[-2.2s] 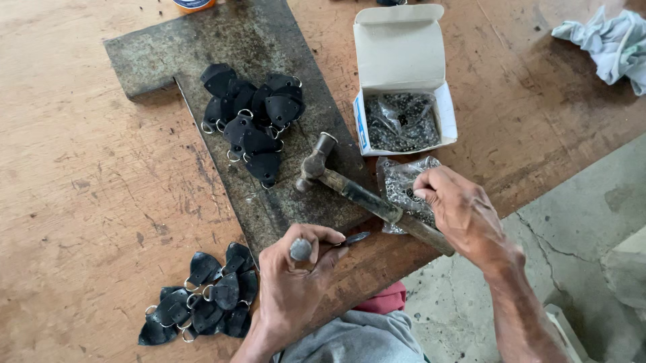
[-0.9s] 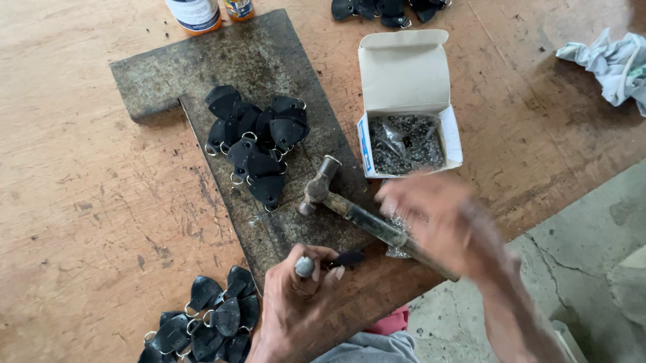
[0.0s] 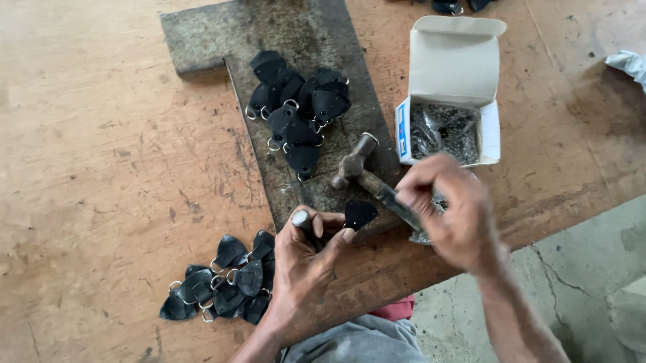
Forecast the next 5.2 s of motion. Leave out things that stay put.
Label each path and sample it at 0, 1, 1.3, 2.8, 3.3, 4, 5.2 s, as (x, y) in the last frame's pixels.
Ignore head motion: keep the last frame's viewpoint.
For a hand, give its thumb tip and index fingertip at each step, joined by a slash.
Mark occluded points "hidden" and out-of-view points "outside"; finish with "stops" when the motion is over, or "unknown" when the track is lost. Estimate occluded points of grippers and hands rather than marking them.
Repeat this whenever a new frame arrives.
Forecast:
ball-peen hammer: (388, 197) (388, 197) (388, 197) (388, 197) (391, 182) (598, 345) (400, 196)
steel rivet punch: (306, 226) (310, 225) (306, 223) (302, 219) (329, 227) (340, 215) (204, 219)
black leather tab with D-ring: (359, 214) (351, 218) (351, 223) (323, 237) hidden hidden (324, 231)
left hand: (348, 230)/(319, 234) (355, 234)/(325, 235) (356, 230)/(319, 231) (314, 234)/(309, 224) (322, 237)/(328, 217) (337, 228)/(335, 210) (232, 225)/(221, 227)
right hand: (401, 190)/(405, 192) (366, 227)/(362, 220) (372, 218)/(364, 213) (332, 214)/(317, 203) (374, 181)/(392, 158) outside/(641, 352) (329, 239)/(326, 210)

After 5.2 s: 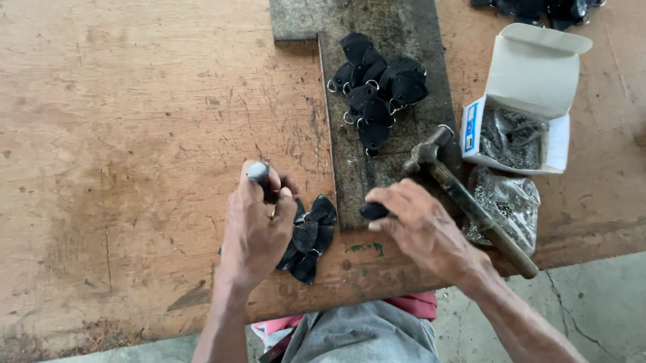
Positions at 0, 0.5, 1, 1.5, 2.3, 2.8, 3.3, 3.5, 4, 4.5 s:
steel rivet punch: (262, 179) (313, 198) (322, 201) (369, 209) (351, 201) (349, 201) (355, 223) (355, 223) (360, 228) (358, 219)
black leather tab with D-ring: (374, 211) (374, 54) stops
black leather tab with D-ring: (322, 211) (324, 216) (349, 208) (398, 214) (414, 219) (413, 213) (426, 236) (425, 240) (416, 232) (415, 217)
left hand: (285, 191)/(276, 190) (317, 218)/(309, 202) (363, 212)/(346, 205) (399, 240)/(379, 221) (392, 230)/(363, 219) (390, 225)/(362, 219) (394, 236)/(368, 232) (396, 235)/(368, 232) (387, 231)/(376, 232) (388, 224)/(369, 227)
right hand: (369, 224)/(370, 197) (364, 142)/(375, 96) (500, 209)/(494, 210) (477, 219)/(475, 211) (435, 231)/(418, 206) (432, 240)/(419, 200) (435, 232)/(419, 225) (413, 240)/(415, 216) (413, 237)/(422, 211) (455, 195)/(457, 184)

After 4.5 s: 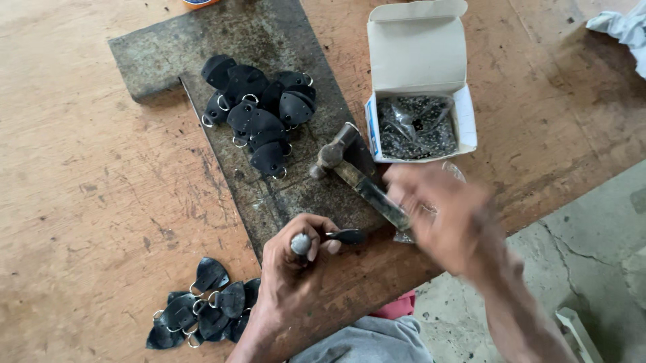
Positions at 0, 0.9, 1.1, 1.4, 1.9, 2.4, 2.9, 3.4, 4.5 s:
steel rivet punch: (301, 247) (280, 228) (281, 225) (287, 226) (261, 224) (291, 233) (297, 235) (299, 235) (224, 248)
black leather tab with D-ring: (348, 236) (334, 214) (334, 208) (338, 212) (308, 198) (340, 219) (349, 223) (349, 220) (307, 247)
left hand: (334, 241)/(312, 252) (326, 224)/(312, 227) (329, 225)/(317, 222) (341, 228)/(325, 225) (308, 215)/(288, 228) (335, 233)/(326, 229) (341, 236)/(312, 248) (348, 239)/(326, 244) (257, 258)/(237, 244)
right hand: (389, 193)/(387, 181) (411, 153)/(411, 154) (369, 222)/(367, 223) (350, 219)/(351, 214) (415, 282)/(410, 266) (438, 249)/(428, 246) (385, 249)/(380, 249) (359, 232)/(357, 226) (313, 241)/(306, 220)

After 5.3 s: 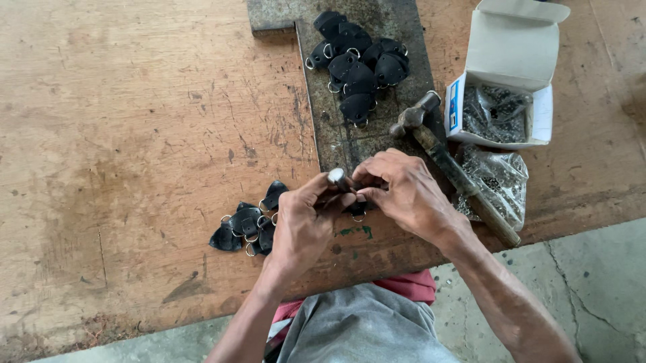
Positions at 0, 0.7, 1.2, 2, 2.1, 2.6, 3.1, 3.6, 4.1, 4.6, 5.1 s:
ball-peen hammer: (448, 167) (457, 150) outside (446, 174) (434, 173) (439, 172) stops
steel rivet punch: (342, 182) (368, 190) (377, 187) (333, 172) (333, 175) (267, 182) (302, 185) (298, 189) (369, 200) (354, 211) (364, 233)
black leather tab with D-ring: (357, 205) hidden hidden (364, 192) (364, 192) (375, 217) (371, 149) (362, 85) stops
black leather tab with D-ring: (276, 196) (276, 196) (276, 196) (276, 196) (276, 196) (276, 196) (319, 186) (347, 190) (426, 210) (421, 216) (425, 222)
left hand: (349, 195)/(350, 186) (363, 205)/(363, 182) (372, 198)/(368, 185) (342, 185)/(340, 174) (344, 186)/(342, 177) (280, 207)/(261, 191) (318, 195)/(302, 184) (333, 208)/(313, 197) (396, 224)/(386, 211) (389, 228)/(368, 217) (394, 227)/(379, 227)
right hand: (360, 195)/(357, 176) (446, 142)/(450, 135) outside (420, 165)/(423, 132) (409, 171)/(416, 135) (386, 223)/(389, 223) (382, 158)/(390, 147) (485, 179)/(480, 169) (476, 195)/(474, 186) (485, 195)/(490, 188) (425, 232)/(409, 216)

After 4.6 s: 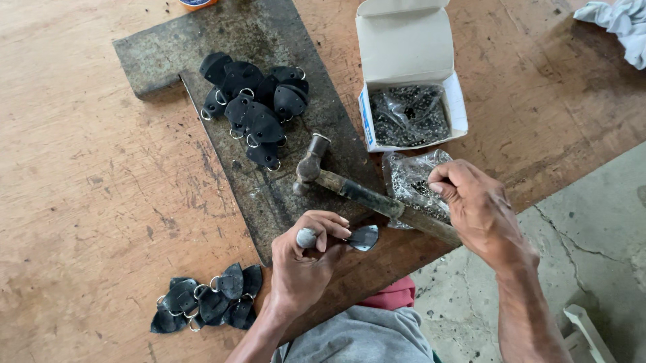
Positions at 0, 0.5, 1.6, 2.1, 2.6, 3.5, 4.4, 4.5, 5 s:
steel rivet punch: (307, 240) (318, 264) (267, 233) (271, 223) (286, 221) (310, 231) (252, 235) (261, 230) (278, 219)
black leather tab with D-ring: (362, 238) (364, 248) (322, 216) (327, 206) (335, 206) (346, 230) (302, 231) (305, 230) (305, 237)
left hand: (347, 246)/(320, 245) (348, 247)/(329, 256) (316, 235)/(288, 239) (319, 229)/(289, 232) (336, 226)/(310, 224) (342, 240)/(329, 227) (276, 247)/(269, 233) (281, 242)/(277, 229) (294, 231)/(289, 226)
right hand: (434, 186)/(437, 179) (382, 242)/(361, 232) (418, 123)/(417, 119) (397, 152)/(392, 152) (349, 221)/(346, 214) (365, 234)/(361, 218) (308, 224)/(302, 202) (307, 222)/(302, 202) (308, 223)/(299, 208)

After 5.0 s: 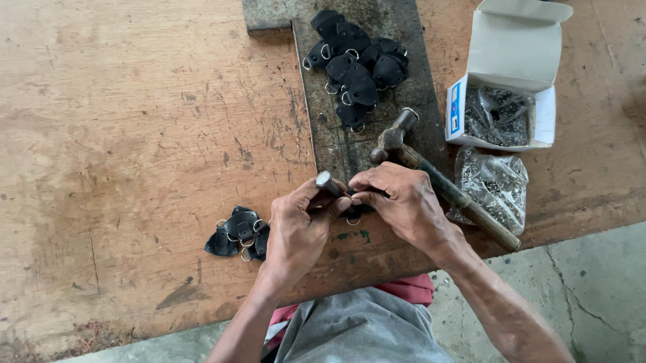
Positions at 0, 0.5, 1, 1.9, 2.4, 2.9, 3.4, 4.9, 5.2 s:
ball-peen hammer: (442, 184) (442, 184) (441, 175) (629, 327) (451, 187) (434, 185) stops
steel rivet punch: (332, 186) (335, 191) (359, 198) (375, 191) (337, 181) (336, 245) (313, 228) (344, 214) (355, 208)
black leather tab with D-ring: (354, 209) (358, 204) hidden hidden (359, 196) (359, 223) (362, 187) (350, 117) (350, 117)
black leather tab with D-ring: hidden hidden hidden hidden hidden hidden hidden (361, 227) (386, 222)
left hand: (345, 201)/(341, 194) (344, 205)/(343, 194) (349, 216)/(355, 188) (370, 201)/(366, 184) (346, 200)/(343, 184) (349, 232)/(337, 235) (345, 223)/(322, 221) (376, 250)/(355, 229) (381, 227)/(368, 218)
right hand: (356, 198)/(352, 181) (366, 190)/(357, 177) (407, 166)/(421, 148) (570, 329)/(543, 263) (425, 186)/(425, 146) (388, 221)/(393, 200) (373, 195)/(369, 178) (478, 204)/(479, 198) (472, 205)/(470, 198)

